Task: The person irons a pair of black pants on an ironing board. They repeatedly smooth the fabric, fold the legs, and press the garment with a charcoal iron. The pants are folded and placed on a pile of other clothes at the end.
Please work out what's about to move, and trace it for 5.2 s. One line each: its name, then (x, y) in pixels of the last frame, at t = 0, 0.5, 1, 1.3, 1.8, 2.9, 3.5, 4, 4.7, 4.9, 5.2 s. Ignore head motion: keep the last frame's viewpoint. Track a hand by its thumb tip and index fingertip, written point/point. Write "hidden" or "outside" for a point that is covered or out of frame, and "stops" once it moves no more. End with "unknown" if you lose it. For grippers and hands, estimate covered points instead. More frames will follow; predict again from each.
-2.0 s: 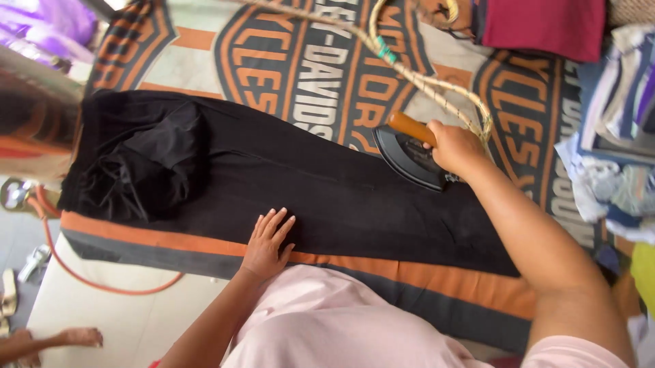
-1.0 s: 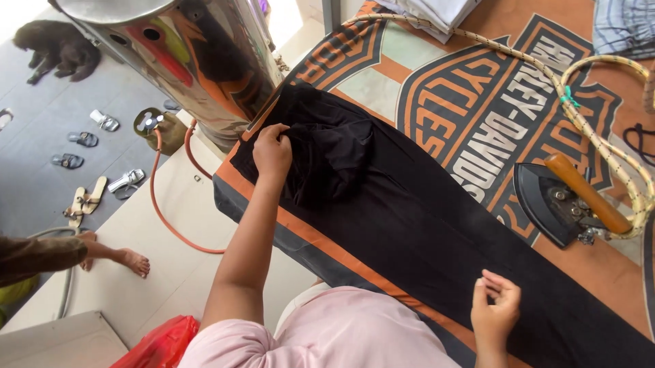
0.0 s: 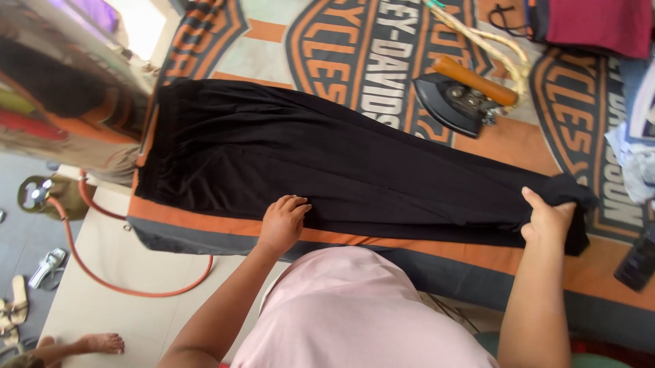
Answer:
black pants: (343, 172) (338, 171) (322, 176) (359, 171) (398, 174) (379, 171) (363, 173) (367, 178) (352, 172) (350, 172) (340, 167)
left hand: (301, 215)/(311, 205) (309, 225)/(316, 222) (336, 173)/(330, 170) (337, 133)/(336, 122) (327, 133)/(327, 128) (409, 231)/(428, 212) (403, 245)/(424, 227) (317, 191)/(321, 172) (218, 94)/(214, 87) (207, 71)/(198, 73) (204, 69)/(191, 66)
right hand: (540, 185)/(571, 194) (566, 225)/(583, 225) (576, 197)/(575, 201) (616, 211)/(613, 213) outside (552, 215)/(573, 193) (565, 252)/(585, 252) (539, 197)/(556, 181) (360, 135)/(359, 127) (340, 115)/(342, 110) (341, 104)/(347, 106)

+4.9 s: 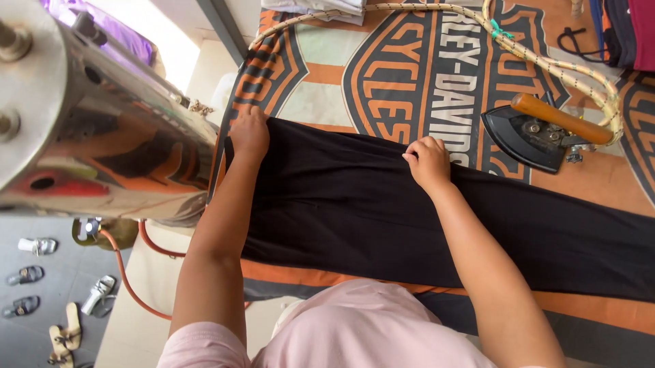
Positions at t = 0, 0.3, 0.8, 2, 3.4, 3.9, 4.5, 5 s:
black pants: (420, 215) (410, 210) (416, 209) (401, 204) (415, 207) (415, 207) (384, 211) (388, 203)
iron with wooden handle: (535, 133) (535, 133) (535, 133) (535, 133) (535, 133) (529, 132) (351, 161) (293, 149)
left hand: (270, 118)/(261, 122) (268, 118)/(256, 116) (234, 124)/(223, 123) (216, 222)/(200, 217) (487, 226)/(481, 192) (385, 237)/(367, 221) (204, 220)/(209, 226) (209, 228)/(209, 229)
right hand: (407, 155)/(410, 151) (407, 144)/(415, 147) (409, 144)/(415, 146) (370, 250)/(380, 216) (630, 173)/outside (538, 135)/(530, 121) (363, 156)/(352, 138) (295, 141)/(289, 118)

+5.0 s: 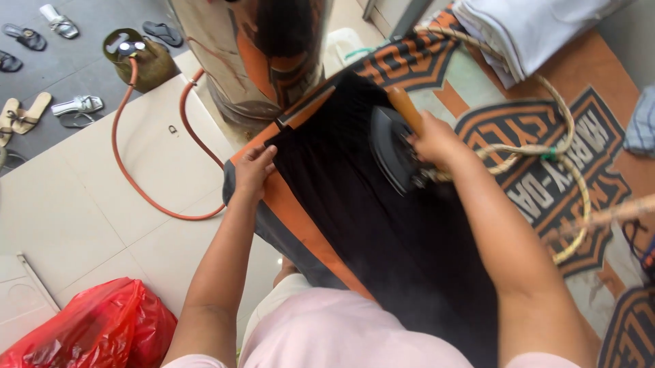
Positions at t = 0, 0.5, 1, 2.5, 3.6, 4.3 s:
black pants: (420, 245) (412, 238) (430, 264) (430, 264) (434, 281) (430, 269)
iron with wooden handle: (399, 145) (529, 346) (366, 236) (571, 343) (595, 315) (595, 315)
left hand: (276, 147)/(270, 147) (273, 142)/(269, 144) (233, 182)/(228, 172) (415, 341)/(425, 337) (473, 256)/(484, 245) (481, 237)/(479, 227)
right hand: (411, 142)/(419, 120) (551, 367)/(552, 340) (385, 251)/(383, 225) outside/(604, 341) (435, 348)/(441, 345) (406, 314)/(408, 314)

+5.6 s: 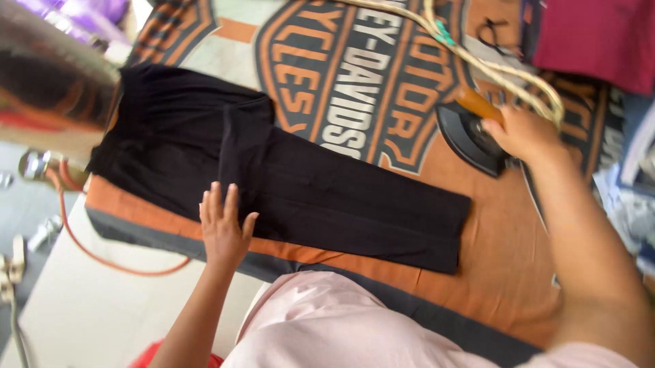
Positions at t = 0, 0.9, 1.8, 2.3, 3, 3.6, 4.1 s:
black pants: (271, 174) (256, 173) (251, 166) (257, 174) (275, 179) (271, 175) (312, 189)
iron with wooden handle: (476, 133) (326, 195) (385, 250) (460, 200) (453, 102) (455, 108) (455, 108)
left hand: (257, 210)/(237, 185) (224, 228)/(214, 218) (211, 225)/(207, 219) (216, 228)/(210, 221) (203, 207)/(190, 195) (151, 172)/(116, 189) (117, 170)/(117, 174)
right hand: (487, 117)/(503, 113) (329, 201)/(323, 181) (402, 270)/(390, 247) (475, 208)/(477, 193) (456, 112)/(475, 90) (439, 250)/(459, 253) (533, 291)/(551, 304)

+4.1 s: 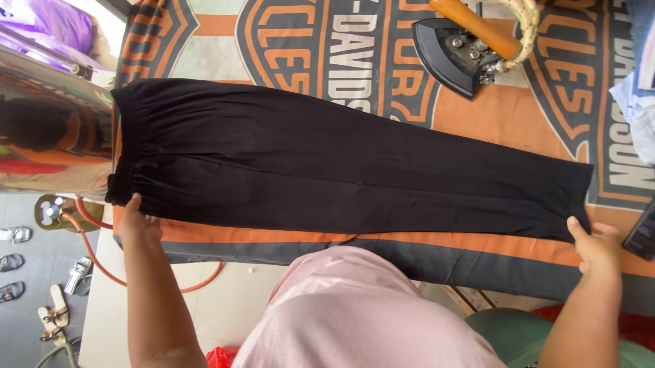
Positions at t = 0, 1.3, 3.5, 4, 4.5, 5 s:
black pants: (333, 169) (337, 173) (350, 166) (351, 159) (341, 154) (342, 155)
left hand: (140, 194)/(141, 199) (129, 213)/(125, 186) (134, 83)/(104, 70) (148, 168)/(134, 175) (164, 151)/(150, 138) (329, 107)/(325, 89)
right hand: (574, 218)/(595, 226) (568, 245)/(570, 231) unknown

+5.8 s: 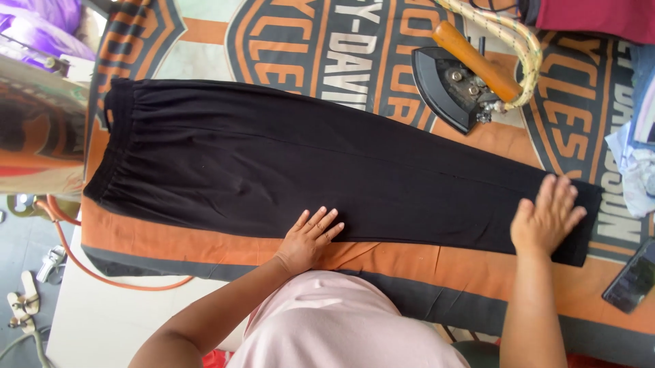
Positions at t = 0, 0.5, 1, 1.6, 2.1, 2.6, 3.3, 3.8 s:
black pants: (333, 172) (333, 172) (333, 172) (319, 177) (328, 174) (333, 166) (340, 175) (340, 175)
iron with wooden handle: (461, 84) (452, 84) (453, 84) (205, 113) (270, 123) (410, 164) (328, 220) (452, 141)
left hand: (325, 244)/(341, 225) (312, 240)/(311, 239) (193, 228)/(178, 226) (128, 217)/(114, 216) (108, 208)/(107, 212) (88, 205)/(73, 207) (63, 218)/(40, 211) (321, 255)/(331, 232)
right hand: (513, 204)/(535, 177) (467, 84)/(480, 48) (466, 93)/(470, 67) (190, 116)/(182, 101) (247, 125)/(245, 102) (412, 173)/(412, 153) (344, 239)/(328, 220) (472, 142)/(480, 131)

